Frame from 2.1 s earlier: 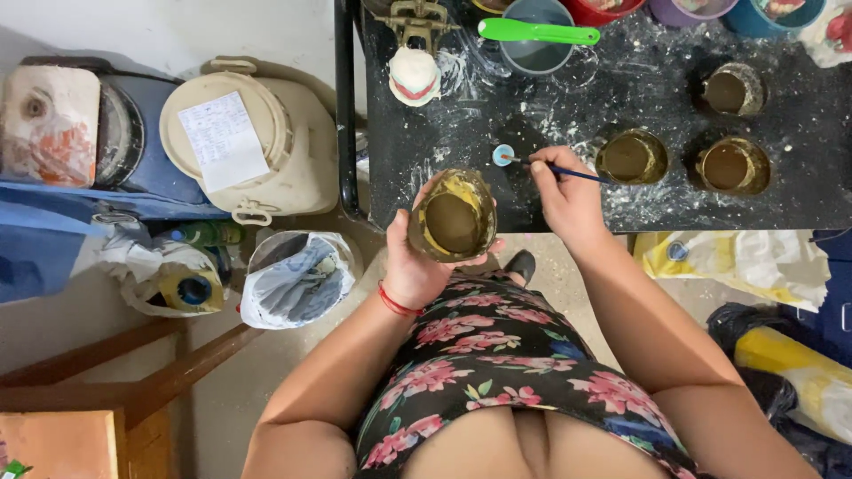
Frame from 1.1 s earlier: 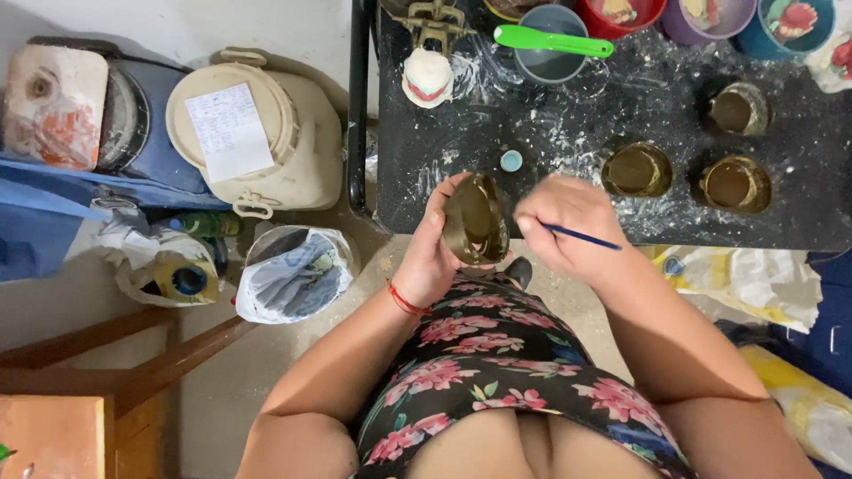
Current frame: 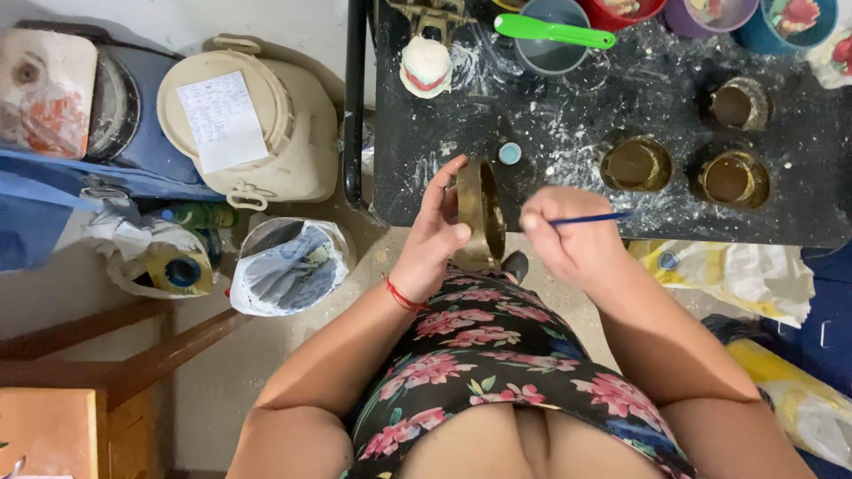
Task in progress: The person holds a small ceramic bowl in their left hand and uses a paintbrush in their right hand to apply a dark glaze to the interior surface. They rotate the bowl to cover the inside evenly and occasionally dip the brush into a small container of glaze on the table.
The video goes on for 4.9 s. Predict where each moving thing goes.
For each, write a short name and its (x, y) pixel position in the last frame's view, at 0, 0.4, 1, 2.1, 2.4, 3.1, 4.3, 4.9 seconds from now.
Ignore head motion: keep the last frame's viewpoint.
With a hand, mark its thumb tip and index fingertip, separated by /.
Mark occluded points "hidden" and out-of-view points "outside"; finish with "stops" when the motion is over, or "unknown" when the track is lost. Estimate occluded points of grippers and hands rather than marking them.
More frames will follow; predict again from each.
blue-handled paintbrush: (562, 222) (564, 229) (589, 245) (625, 233) (633, 224) (672, 81) (739, 160) (570, 167)
brass bowl with yellow interior: (479, 213) (476, 212) (477, 215) (553, 229) (576, 224) (638, 92) stops
dark bowl with whitish residue: (736, 105) (736, 105) (736, 105) (736, 105) (736, 105) (736, 105) (691, 168) (448, 201)
left hand: (469, 231)/(463, 160) (464, 238)/(460, 161) (445, 237)/(465, 168) (510, 234)/(529, 179) (532, 234)/(550, 182) (604, 240)/(593, 208) (648, 238)/(620, 172) (399, 191)/(465, 163)
right hand: (531, 218)/(531, 230) (535, 227)/(535, 237) (555, 227)/(540, 221) (542, 284)/(607, 241) (568, 280)/(617, 228) (648, 135)/(666, 84) (693, 221)/(723, 161) (556, 161)/(553, 151)

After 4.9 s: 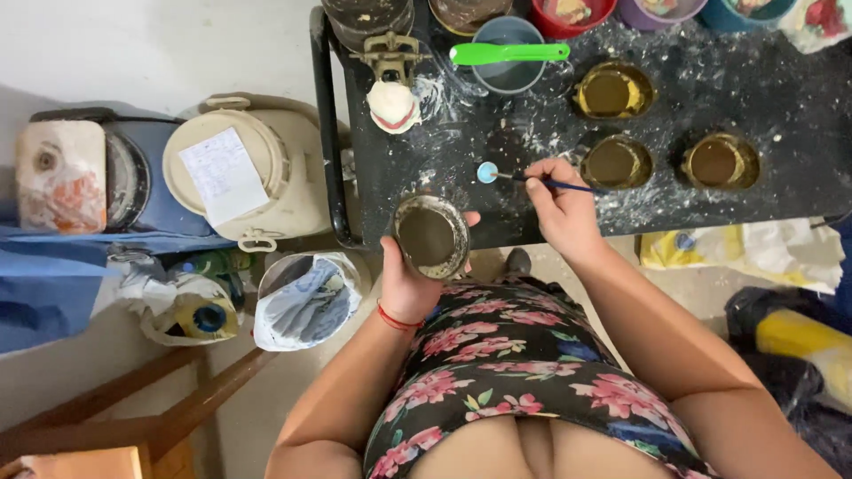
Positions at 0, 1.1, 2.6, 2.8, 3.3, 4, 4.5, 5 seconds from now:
blue-handled paintbrush: (547, 182) (562, 194) (537, 190) (524, 190) (506, 258) (523, 243) (534, 289) (509, 276)
dark bowl with whitish residue: (430, 236) (448, 244) (455, 243) (453, 243) (455, 242) stops
left hand: (380, 235)/(442, 197) (409, 209)/(473, 221) (413, 215)/(467, 223) (413, 216)/(467, 228) (418, 223)/(446, 209) (424, 233)/(451, 202) (421, 226)/(446, 200) (431, 223)/(456, 203)
right hand: (532, 179)/(528, 170) (540, 187)/(530, 183) (516, 187)/(508, 180) (504, 187)/(501, 180) (476, 248)/(459, 239) (502, 241)/(493, 244) (495, 272)/(477, 272) (471, 272)/(450, 275)

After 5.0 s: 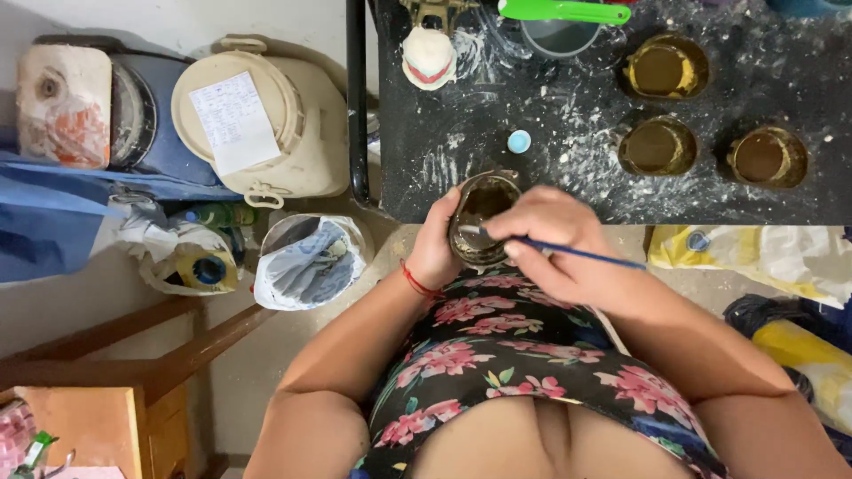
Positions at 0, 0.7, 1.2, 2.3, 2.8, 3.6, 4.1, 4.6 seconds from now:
blue-handled paintbrush: (552, 247) (556, 246) (574, 158) (577, 221) (600, 223) (540, 200) (524, 225) (568, 150)
dark bowl with whitish residue: (485, 218) (489, 224) (470, 200) (485, 194) (489, 193) (492, 218) (489, 240) (480, 204)
left hand: (458, 189)/(486, 171) (468, 189)/(496, 174) (433, 182)/(455, 156) (500, 244)/(467, 154) (504, 243)/(468, 158) (513, 249)/(464, 186) (452, 232)/(504, 199) (455, 218)/(465, 173)
right hand: (511, 240)/(486, 241) (512, 244)/(494, 248) (557, 154)/(548, 143) (545, 211)/(536, 218) (562, 212)/(550, 217) (489, 268)/(523, 195) (506, 289)/(494, 239) (545, 145)/(541, 142)

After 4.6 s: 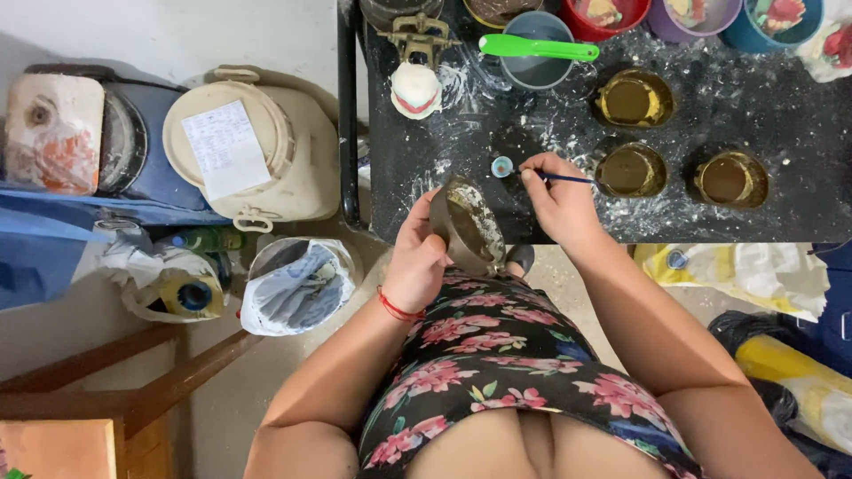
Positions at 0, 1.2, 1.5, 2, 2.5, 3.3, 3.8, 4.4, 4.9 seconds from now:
blue-handled paintbrush: (549, 176) (562, 238) (557, 238) (563, 247) (547, 207) (570, 183) (547, 180) (533, 237) (552, 230)
left hand: (444, 241)/(452, 198) (465, 245)/(458, 188) (474, 251)/(457, 186) (481, 264)/(452, 178) (484, 276)/(450, 184) (401, 208)/(443, 194) (412, 211)/(456, 191) (433, 210)/(469, 206) (449, 213)/(464, 188)
right hand: (526, 171)/(523, 168) (527, 230)/(526, 244) (523, 226)/(513, 229) (529, 231)/(518, 236) (498, 281)/(516, 207) (549, 170)/(531, 157) (530, 171)/(525, 170) (499, 225)/(493, 229) (521, 222)/(516, 226)

